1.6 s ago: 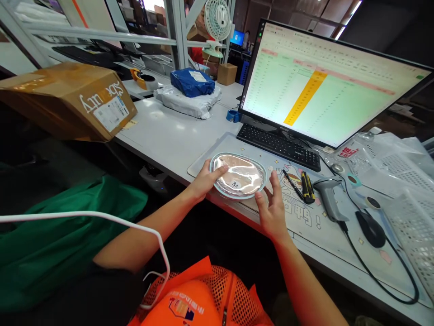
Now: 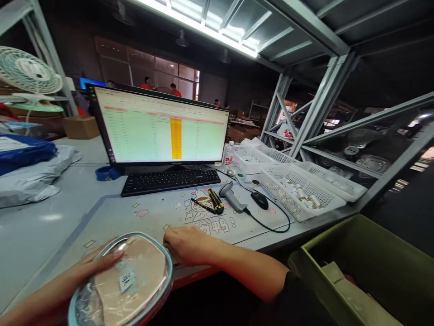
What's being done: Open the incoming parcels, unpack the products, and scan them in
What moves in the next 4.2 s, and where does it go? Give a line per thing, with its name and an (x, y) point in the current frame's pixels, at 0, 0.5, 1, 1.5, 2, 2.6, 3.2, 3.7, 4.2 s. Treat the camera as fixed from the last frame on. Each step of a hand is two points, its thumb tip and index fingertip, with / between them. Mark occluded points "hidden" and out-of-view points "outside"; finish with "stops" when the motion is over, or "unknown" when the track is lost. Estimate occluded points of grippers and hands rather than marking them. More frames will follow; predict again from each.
clear oval pouch with light blue trim and beige contents: (123, 281) (134, 229) (138, 223) (155, 219) (154, 231) (168, 233) stops
right hand: (167, 249)/(166, 248) (146, 259)/(151, 248) (145, 244)/(146, 245) (148, 251)/(148, 252) (133, 283)/(135, 279) (252, 202)/(254, 193) (256, 202)/(257, 196) stops

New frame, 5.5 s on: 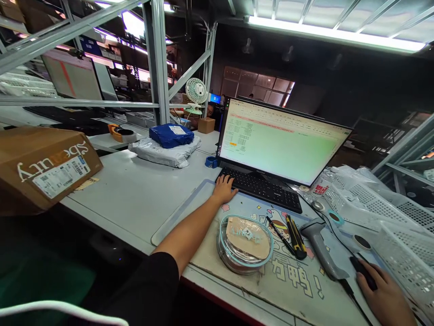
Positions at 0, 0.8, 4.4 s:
left hand: (237, 188)/(233, 178) (239, 190)/(236, 180) outside

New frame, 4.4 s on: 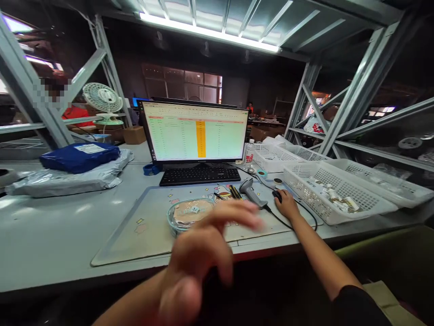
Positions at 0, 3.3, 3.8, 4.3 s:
right hand: (276, 197)/(276, 191) (111, 298)/(129, 259) (114, 292)/(126, 260) (114, 296)/(129, 264)

